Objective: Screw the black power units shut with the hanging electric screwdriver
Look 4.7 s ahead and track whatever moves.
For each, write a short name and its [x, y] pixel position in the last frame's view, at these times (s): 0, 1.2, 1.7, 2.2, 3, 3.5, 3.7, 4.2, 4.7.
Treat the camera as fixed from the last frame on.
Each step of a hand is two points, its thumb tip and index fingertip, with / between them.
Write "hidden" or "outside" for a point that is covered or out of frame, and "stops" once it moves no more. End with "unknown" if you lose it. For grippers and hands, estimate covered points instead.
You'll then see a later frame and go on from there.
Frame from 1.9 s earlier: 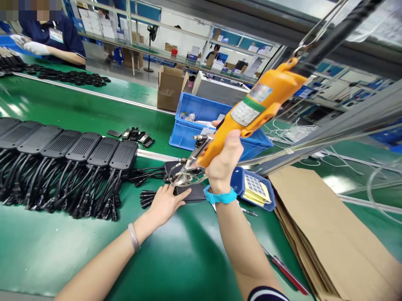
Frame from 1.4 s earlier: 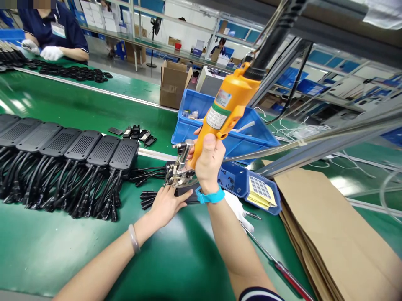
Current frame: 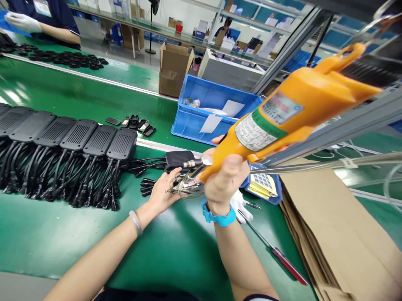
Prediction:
orange electric screwdriver: [264, 130] [290, 137] [282, 141] [397, 117] [280, 124] [281, 139] outside [247, 119] [228, 125]
left hand: [184, 191]/[184, 173] [179, 192]/[184, 180] [180, 192]/[185, 181] [180, 191]/[186, 181] [179, 191]/[187, 182] [180, 192]/[186, 182] [183, 194]/[187, 184] stops
right hand: [232, 153]/[210, 150] [285, 147]/[253, 138] [276, 153]/[247, 147] [365, 142]/[299, 127] [273, 136]/[242, 135] [276, 149]/[246, 142] [373, 121]/[297, 104] [240, 132]/[217, 126] [218, 138]/[203, 136]

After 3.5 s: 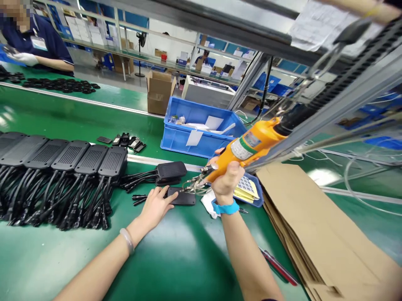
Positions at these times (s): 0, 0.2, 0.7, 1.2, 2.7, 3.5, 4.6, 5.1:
orange electric screwdriver: [242, 150] [300, 110] [215, 136] [202, 141] [244, 168] [237, 109] stops
black power unit: [180, 196] [183, 197] [184, 198] [180, 199] [182, 196] [172, 178] hidden hidden
stack of black power units: [171, 172] [171, 172] [171, 172] [171, 172] [171, 172] [171, 172] [169, 213] [184, 244]
left hand: [172, 205]/[177, 194] [175, 207]/[178, 196] [175, 207]/[179, 197] [174, 208]/[180, 197] [174, 210]/[175, 190] [170, 180]/[170, 171] [159, 234]/[159, 192] unknown
right hand: [238, 159]/[218, 154] [279, 139]/[241, 127] [209, 147]/[195, 142] [194, 152]/[185, 151] [237, 180]/[215, 169] [246, 154]/[246, 140] [169, 239]/[184, 198] outside/[225, 214]

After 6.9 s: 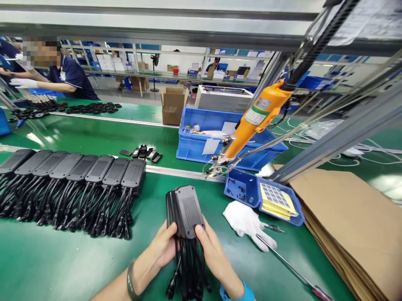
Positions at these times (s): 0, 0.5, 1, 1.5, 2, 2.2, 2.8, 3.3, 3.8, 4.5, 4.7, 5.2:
stack of black power units: [185, 212] [189, 209] [189, 207] [192, 208] [194, 210] [195, 213] [191, 213] [189, 212] [189, 211] [189, 211] [188, 212] [184, 210]
left hand: [177, 223]/[185, 211] [167, 216]/[179, 214] [168, 213]/[180, 215] [171, 212]/[185, 215] [168, 213]/[181, 211] [167, 214]/[185, 215] [174, 221]/[178, 220] [168, 227]/[172, 222] [173, 225]/[176, 221] [173, 222]/[176, 218] [174, 222]/[178, 218] [164, 208]/[177, 208]
right hand: [196, 225]/[188, 209] [216, 229]/[207, 205] [202, 223]/[208, 201] [205, 224]/[212, 202] [195, 231]/[218, 203] [193, 238]/[220, 207] [193, 235]/[207, 204] [217, 220]/[202, 206] [202, 224]/[206, 206] [204, 220]/[207, 204] [200, 223]/[206, 206] [203, 220]/[205, 207]

